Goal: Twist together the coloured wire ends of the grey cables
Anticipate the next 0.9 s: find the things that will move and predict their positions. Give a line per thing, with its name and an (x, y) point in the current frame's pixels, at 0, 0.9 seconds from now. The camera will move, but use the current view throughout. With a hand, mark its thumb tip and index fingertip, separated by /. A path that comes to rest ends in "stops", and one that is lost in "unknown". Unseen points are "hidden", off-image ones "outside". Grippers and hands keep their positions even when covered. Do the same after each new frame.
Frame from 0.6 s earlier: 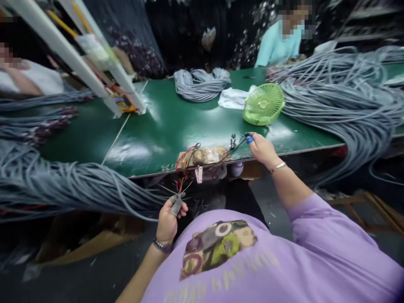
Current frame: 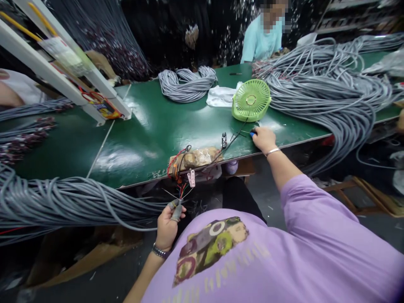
right hand: (253, 134)/(252, 132) (224, 143)/(219, 144)

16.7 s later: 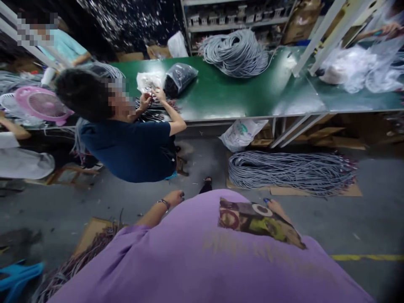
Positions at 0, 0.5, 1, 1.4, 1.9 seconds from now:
left hand: (186, 197)/(184, 196) (196, 158)/(197, 156) (196, 131)/(196, 134) (206, 91)/(207, 95) (237, 65)/(232, 65)

